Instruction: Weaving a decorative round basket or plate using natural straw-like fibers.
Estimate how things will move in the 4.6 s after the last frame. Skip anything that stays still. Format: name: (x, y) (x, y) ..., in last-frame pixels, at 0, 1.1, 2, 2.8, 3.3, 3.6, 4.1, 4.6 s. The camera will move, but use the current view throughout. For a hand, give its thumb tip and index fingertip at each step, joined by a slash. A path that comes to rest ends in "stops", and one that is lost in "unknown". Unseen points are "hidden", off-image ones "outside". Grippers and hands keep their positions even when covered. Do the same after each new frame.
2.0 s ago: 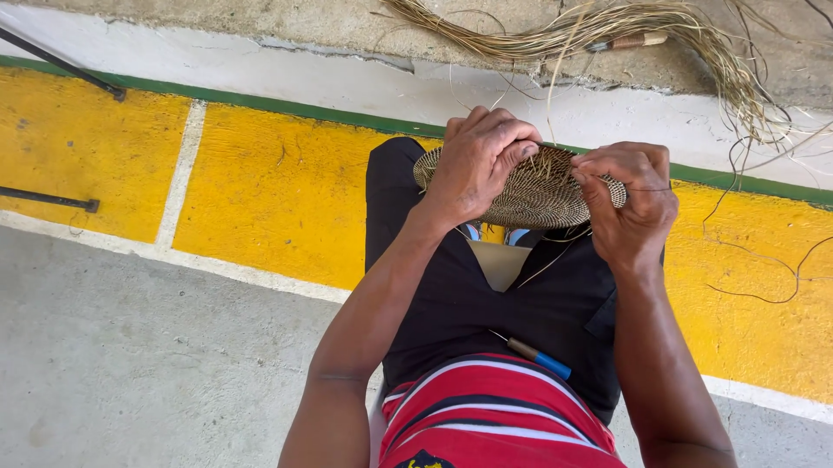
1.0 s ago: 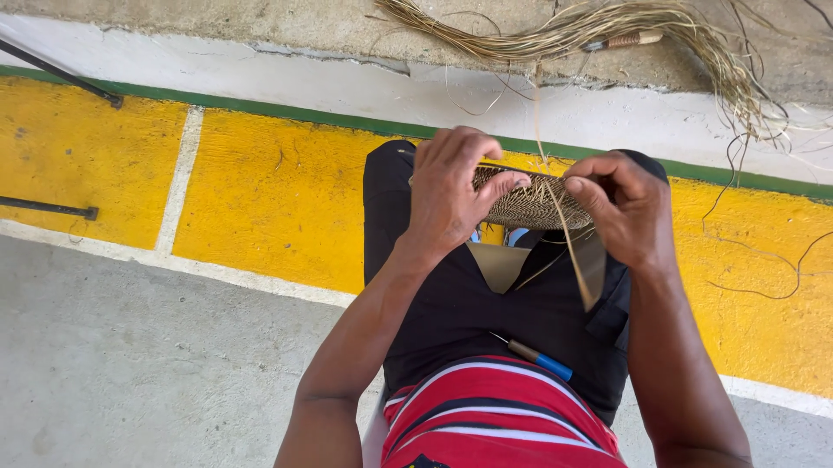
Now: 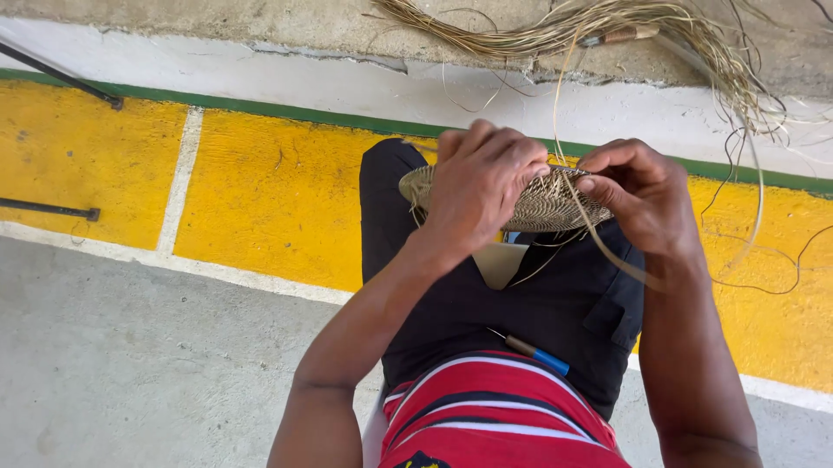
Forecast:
round woven straw plate: (515, 199) (528, 190) (525, 180) (529, 174) (527, 173) (524, 171) (525, 170) (513, 170)
long thin straw strand: (601, 244) (591, 286) (581, 250) (574, 88) (573, 82) (586, 79) (578, 87) (582, 75)
left hand: (547, 173)/(538, 160) (544, 174)/(584, 159) (559, 158)/(587, 148) (555, 149)/(587, 139) (577, 142)/(572, 123) (577, 149)/(569, 137) (559, 134)/(561, 127) (545, 124)/(561, 118)
right hand: (585, 184)/(590, 168) (565, 149)/(547, 144) (602, 35)/(592, 54) outside outside outside outside unknown

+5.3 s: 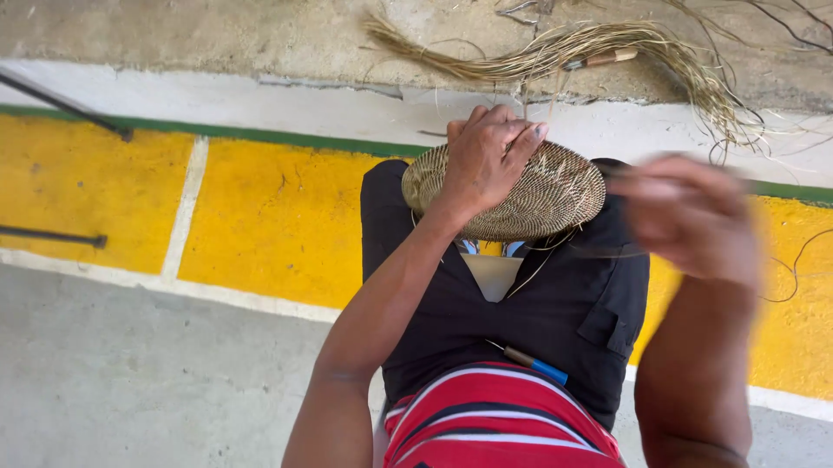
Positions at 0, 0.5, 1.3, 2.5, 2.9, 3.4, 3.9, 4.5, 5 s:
round woven straw plate: (504, 190) (505, 188) (502, 198) (510, 200) (509, 200) (519, 201) (519, 194) (525, 199) (513, 201)
long thin straw strand: (573, 78) (567, 79) (574, 118) (612, 135) (587, 124) (591, 264) (567, 189) (552, 125) (554, 72)
left hand: (547, 132)/(535, 136) (539, 142)/(547, 137) (528, 162)/(550, 147) (539, 159)/(544, 154) (535, 163)/(550, 153) (535, 174)/(563, 160) (537, 169)/(559, 157) (543, 167)/(566, 161) (548, 160)/(559, 145)
right hand: (645, 188)/(621, 184) (597, 155)/(605, 152) (556, 168)/(562, 156) (555, 128)/(565, 139) (582, 127)/(591, 156) (611, 149)/(577, 140) (588, 22)/(565, 48) outside (613, 83)/(615, 93)

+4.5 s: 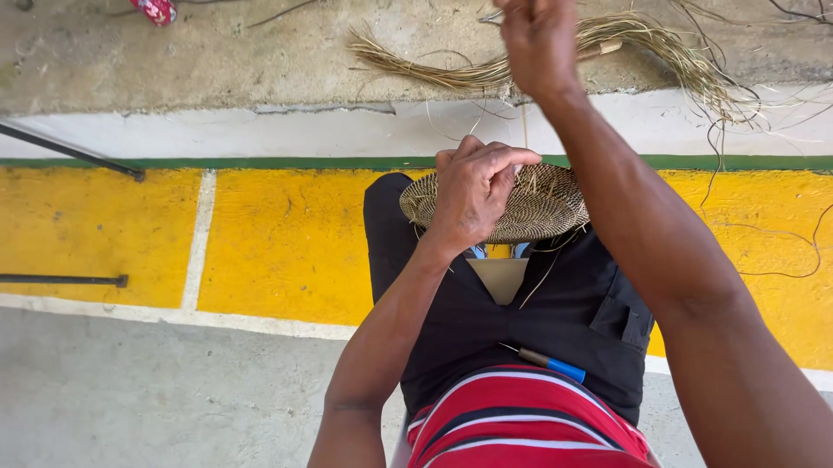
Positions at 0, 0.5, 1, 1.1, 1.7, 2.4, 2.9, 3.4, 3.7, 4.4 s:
round woven straw plate: (502, 203) (492, 206) (489, 208) (487, 205) (485, 205) (486, 208) (486, 209) (492, 223) (491, 235) (491, 241)
long thin straw strand: (525, 127) (515, 78) (555, 130) (623, 137) (505, 89) (507, 101) (514, 100) (535, 305) (522, 279) (553, 320)
left hand: (516, 170)/(537, 162) (521, 162)/(530, 147) (534, 166)/(536, 154) (536, 166)/(536, 154) (528, 165)/(532, 159) (500, 169)/(497, 162) (503, 173)/(498, 168) (499, 215)/(461, 199) (504, 237)/(466, 229) (518, 243)/(504, 227)
right hand: outside/(498, 10) (573, 83)/(577, 91) (525, 216)/(537, 211) (541, 217)/(562, 225) (558, 229)/(570, 208) (541, 183)/(552, 179) (522, 182)/(531, 176) (525, 212)/(540, 204) (530, 229)/(546, 219) (550, 246)/(560, 234)

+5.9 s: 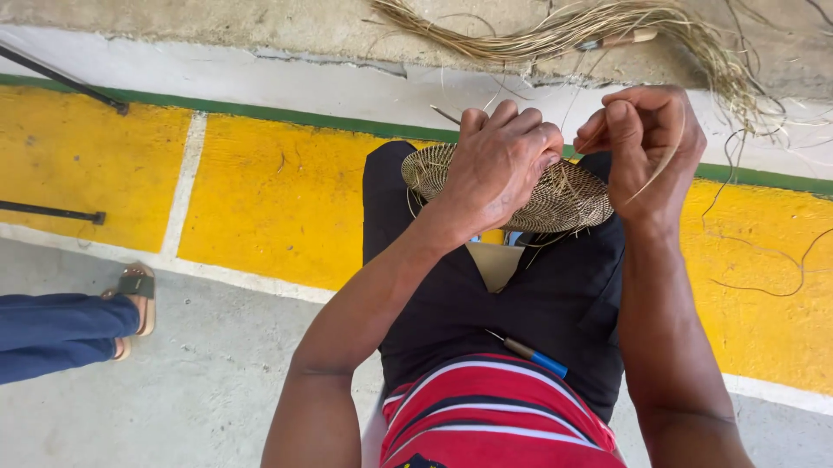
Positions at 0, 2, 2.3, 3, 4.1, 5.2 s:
round woven straw plate: (510, 189) (540, 186) (532, 183) (522, 177) (535, 188) (541, 187)
long thin straw strand: (666, 156) hidden hidden (785, 181) (620, 357) hidden
left hand: (553, 160)/(552, 157) (567, 161)/(586, 145) (568, 151)/(573, 144) (570, 127)/(560, 131) (551, 175)/(593, 156) (563, 166)/(588, 151)

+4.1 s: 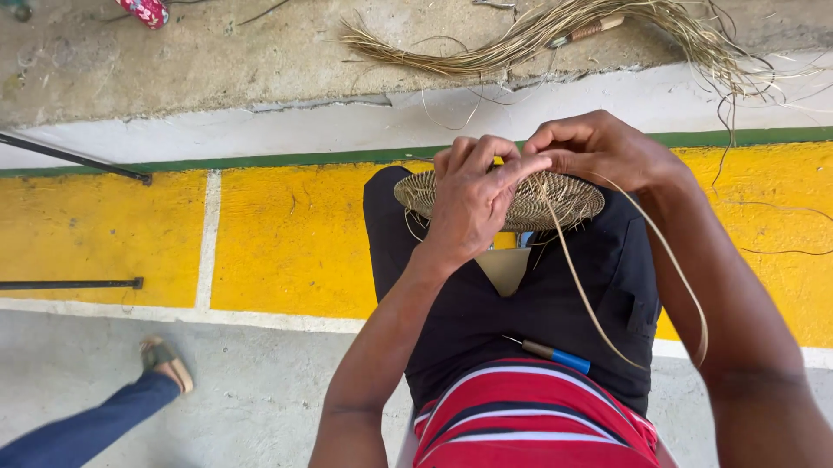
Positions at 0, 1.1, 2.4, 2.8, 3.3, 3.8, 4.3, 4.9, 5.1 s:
round woven straw plate: (506, 200) (509, 199) (504, 188) (500, 190) (489, 193) stops
long thin straw strand: (618, 351) hidden (537, 97) (513, 94) (492, 93) (567, 174) (505, 70) (614, 85) (575, 107)
left hand: (516, 186)/(548, 163) (525, 176)/(543, 159) (528, 158)/(530, 150) (521, 151)/(523, 127) (526, 146)/(520, 145) (522, 127)/(515, 135) (518, 143)/(519, 139) (521, 176)/(504, 159) (520, 179)/(503, 162)

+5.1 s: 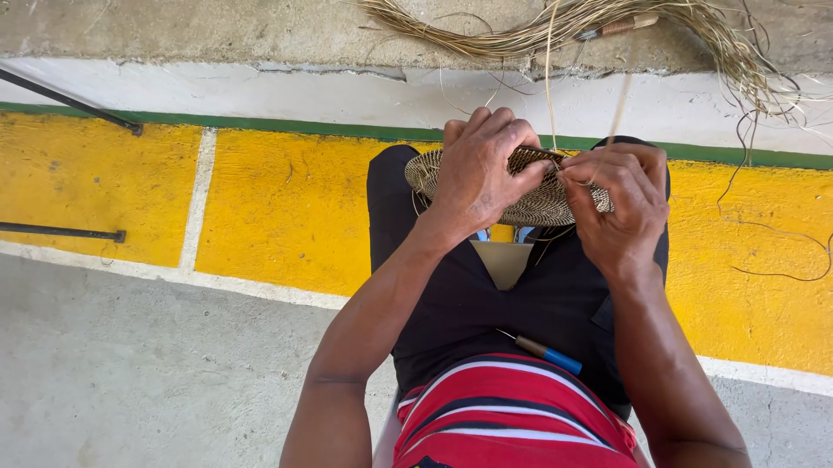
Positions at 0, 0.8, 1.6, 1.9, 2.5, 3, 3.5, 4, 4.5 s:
round woven straw plate: (514, 186) (517, 206) (517, 210) (521, 210) (522, 199) (516, 209) (513, 200) stops
long thin straw strand: (621, 104) (552, 197) (500, 318) (533, 320) (571, 226) (574, 261) (601, 264) (613, 302) (581, 212)
left hand: (546, 172)/(531, 152) (538, 197)/(530, 188) (532, 224)/(531, 210) (532, 221)/(533, 211) (540, 175)/(521, 155) (535, 200)/(533, 183) (532, 191)/(535, 180) (535, 192)/(566, 175) (531, 186)/(565, 165)
right hand: (558, 172)/(571, 171) (578, 167)/(574, 154) (558, 202)/(538, 191) (553, 194)/(549, 196) (563, 182)/(568, 173) (574, 193)/(570, 178) (588, 127)/(579, 129) (568, 124)/(551, 114) (570, 43)/(536, 63)

